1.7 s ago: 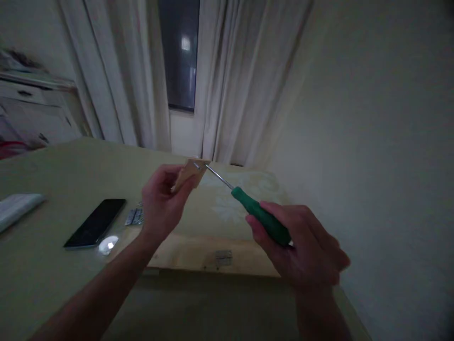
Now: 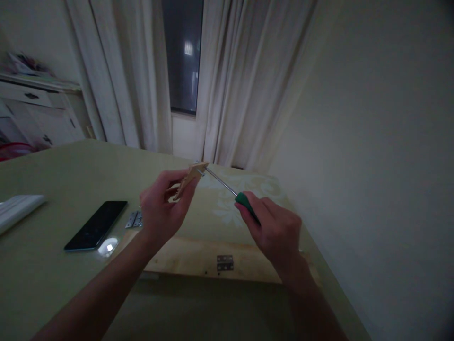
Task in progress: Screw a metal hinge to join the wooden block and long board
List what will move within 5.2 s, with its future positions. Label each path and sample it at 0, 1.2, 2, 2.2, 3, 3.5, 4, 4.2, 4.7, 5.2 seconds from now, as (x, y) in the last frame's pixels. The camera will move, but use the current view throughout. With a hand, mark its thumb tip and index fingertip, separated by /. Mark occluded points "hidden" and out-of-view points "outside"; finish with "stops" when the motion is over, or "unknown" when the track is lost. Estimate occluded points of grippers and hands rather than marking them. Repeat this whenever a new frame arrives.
green-handled screwdriver: (239, 198) (244, 193) (251, 198) (249, 203) (243, 204) (246, 200) (246, 203) (240, 204) (246, 200) (246, 200)
small wooden block with screws: (189, 179) (196, 185) (200, 190) (204, 193) (207, 188) (201, 187) (203, 187) (197, 182) stops
left hand: (196, 182)/(190, 174) (201, 187)/(201, 180) (204, 192)/(207, 186) (207, 195)/(212, 190) (203, 194)/(211, 188) (202, 193)/(206, 184) (201, 193)/(206, 184) (195, 188)/(198, 182) stops
right hand: (239, 206)/(241, 195) (245, 198)/(247, 189) (255, 196)/(253, 194) (240, 203)/(247, 194) (239, 208)/(237, 208) (239, 203)/(243, 198) (247, 210)/(243, 209) (240, 211)/(238, 210) (250, 208)/(249, 210) (250, 206)/(246, 207)

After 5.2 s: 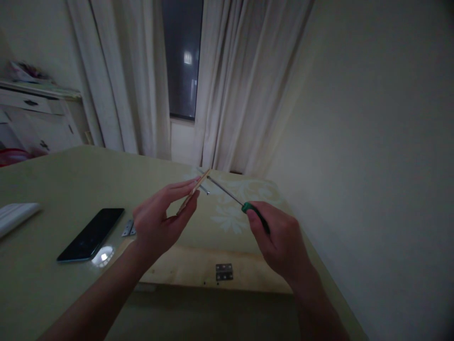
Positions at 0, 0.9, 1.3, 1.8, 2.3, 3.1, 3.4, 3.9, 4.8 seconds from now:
small wooden block with screws: (194, 191) (197, 194) (200, 195) (203, 199) (205, 199) (203, 197) (205, 197) (201, 188) (195, 182)
left hand: (195, 197)/(197, 189) (199, 200)/(202, 193) (200, 201)/(205, 194) (203, 205)/(210, 198) (203, 205)/(211, 198) (202, 203)/(209, 197) (204, 204)/(210, 198) (202, 198)/(196, 191) (195, 191)/(197, 182)
right hand: (249, 213)/(245, 213) (238, 212)/(248, 208) (245, 208)/(252, 209) (238, 218)/(244, 231) (238, 214)/(247, 218) (246, 209)/(255, 212) (242, 213)/(249, 211) (239, 212)/(249, 216) (250, 210)/(248, 217)

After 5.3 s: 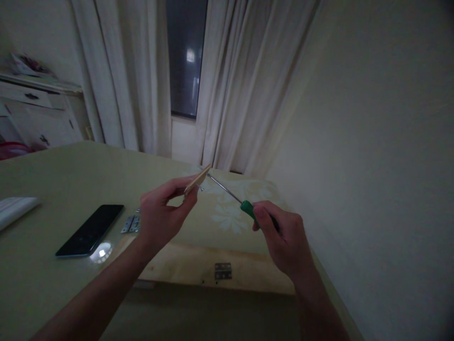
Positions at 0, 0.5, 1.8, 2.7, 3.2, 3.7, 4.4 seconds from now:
green-handled screwdriver: (245, 207) (254, 203) (269, 205) (265, 203) (258, 211) (242, 210) (229, 252)
small wooden block with screws: (197, 180) (199, 181) (205, 186) (200, 184) (193, 185) (180, 180) (173, 195)
left hand: (195, 190)/(197, 182) (198, 192)/(198, 183) (207, 195)/(205, 189) (200, 192)/(197, 187) (193, 191)/(193, 187) (179, 189)/(176, 179) (168, 199)/(172, 193)
right hand: (252, 209)/(249, 208) (272, 202)/(263, 201) (300, 203)/(295, 191) (300, 204)/(279, 197) (275, 217)/(273, 198) (242, 224)/(250, 207) (233, 273)/(236, 254)

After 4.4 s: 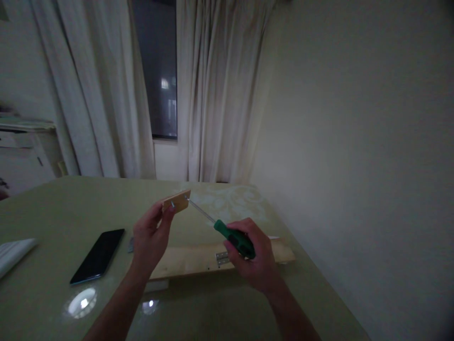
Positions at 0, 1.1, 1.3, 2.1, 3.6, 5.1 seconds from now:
green-handled screwdriver: (222, 228) (226, 254) (227, 254) (226, 252) (223, 257) (225, 257)
small wooden block with screws: (177, 203) (190, 240) (190, 240) (188, 241) (186, 246) (186, 250)
left hand: (175, 205)/(175, 202) (183, 247)/(190, 238) (184, 245)/(190, 237) (188, 248)/(189, 242) (185, 250)/(188, 247) (188, 250)/(190, 246)
right hand: (227, 241)/(226, 228) (228, 261)/(229, 253) (228, 262)/(230, 255) (226, 261)/(230, 254) (224, 263)/(225, 254) (225, 259)/(228, 254)

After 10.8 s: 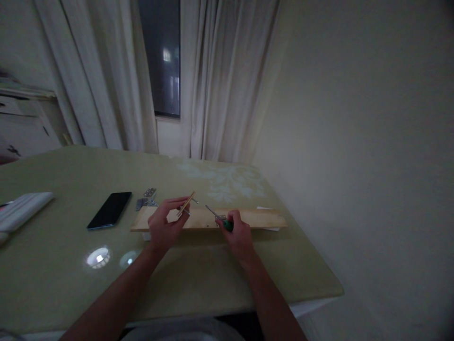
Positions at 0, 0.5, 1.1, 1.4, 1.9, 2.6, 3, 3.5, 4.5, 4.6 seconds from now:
small wooden block with screws: (185, 205) (188, 208) (192, 210) (192, 211) (186, 207) (188, 208) (184, 204) stops
left hand: (187, 207)/(186, 205) (191, 209)/(190, 207) (193, 212)/(194, 209) (193, 212)/(194, 210) (189, 207)/(189, 206) (189, 208)/(189, 207) (186, 206)/(185, 204) stops
right hand: (218, 220)/(226, 222) (216, 222)/(225, 223) (216, 221)/(225, 222) (215, 223)/(223, 222) (217, 220)/(220, 219) (222, 218)/(225, 213) (223, 221)/(220, 213) (216, 226)/(218, 218) (223, 219)/(224, 216) (220, 222)/(223, 218)

